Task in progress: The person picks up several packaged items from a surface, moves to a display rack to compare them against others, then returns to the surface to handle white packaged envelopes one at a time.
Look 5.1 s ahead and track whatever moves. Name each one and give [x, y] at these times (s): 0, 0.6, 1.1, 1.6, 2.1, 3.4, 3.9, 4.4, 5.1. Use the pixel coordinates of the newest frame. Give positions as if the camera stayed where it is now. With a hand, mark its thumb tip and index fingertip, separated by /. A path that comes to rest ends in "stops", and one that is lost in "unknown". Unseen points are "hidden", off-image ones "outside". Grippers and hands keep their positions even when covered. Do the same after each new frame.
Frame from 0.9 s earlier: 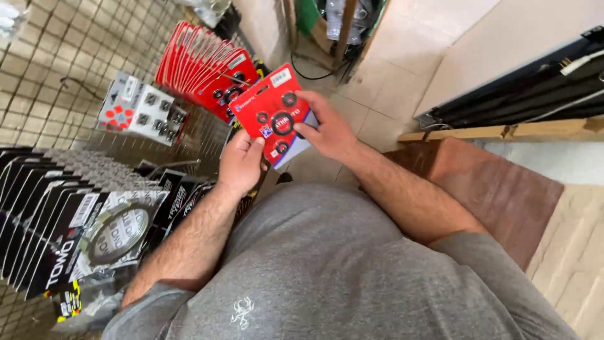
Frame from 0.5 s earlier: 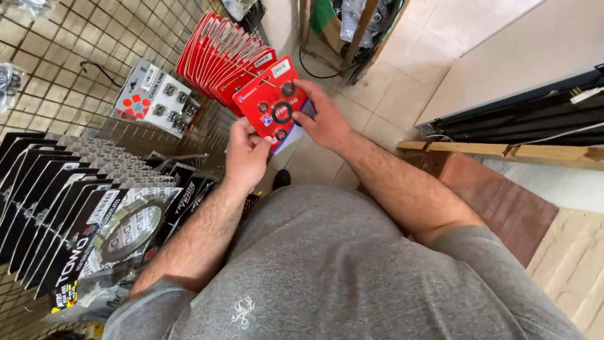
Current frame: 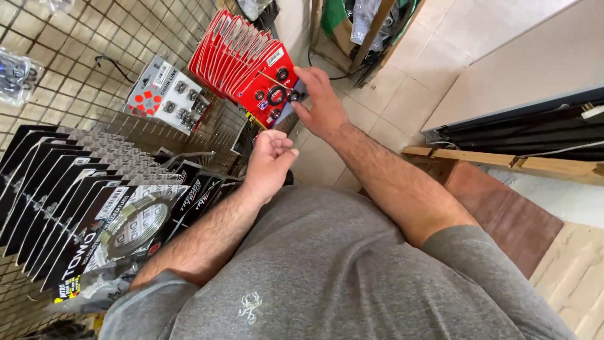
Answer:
red blister pack of black ring seals: [271, 91] [255, 79] [255, 79] [255, 79] [255, 79] [255, 79] [255, 79] hidden hidden
large red blister pack of metal parts: hidden [471, 294] [471, 294] [477, 290] [495, 268] [302, 113] [289, 109] [265, 82] [265, 82]
left hand: [294, 150]/[285, 136] [406, 201]/[413, 191] [479, 286]/[492, 278] [474, 312]/[495, 296] [490, 271]/[497, 269] [281, 129]/[284, 127] [266, 128]/[264, 118] [283, 131]/[274, 122] [442, 194]/[446, 189]
right hand: [293, 105]/[295, 69] [416, 255]/[421, 250] [477, 332]/outside [483, 317]/[491, 320] [493, 283]/[513, 276] [336, 122]/[334, 116] [319, 113]/[317, 106] [317, 98]/[318, 90] [463, 309]/[489, 318]

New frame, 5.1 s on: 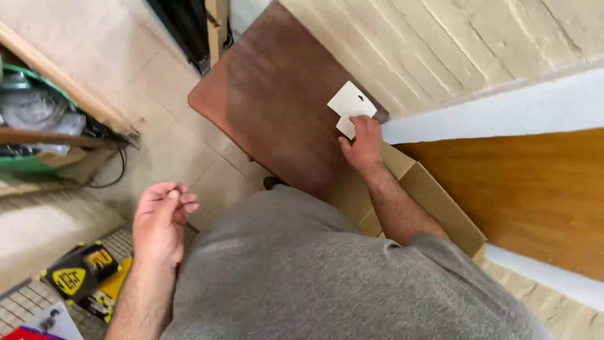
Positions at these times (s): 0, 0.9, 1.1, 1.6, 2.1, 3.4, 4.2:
small notched red blister pack: [351, 108] [317, 126] [268, 156] [160, 204] [96, 301] outside hidden
left hand: [177, 192]/[174, 186] [221, 179]/[220, 160] [229, 183]/[213, 148] [135, 247]/[133, 238] outside outside [188, 191]/[181, 181]
right hand: [341, 140]/[351, 119] [344, 108]/[340, 104] [284, 124]/[274, 116] [175, 193]/[157, 161] [54, 302]/[42, 305] [29, 312]/[24, 299] [328, 161]/[326, 153]

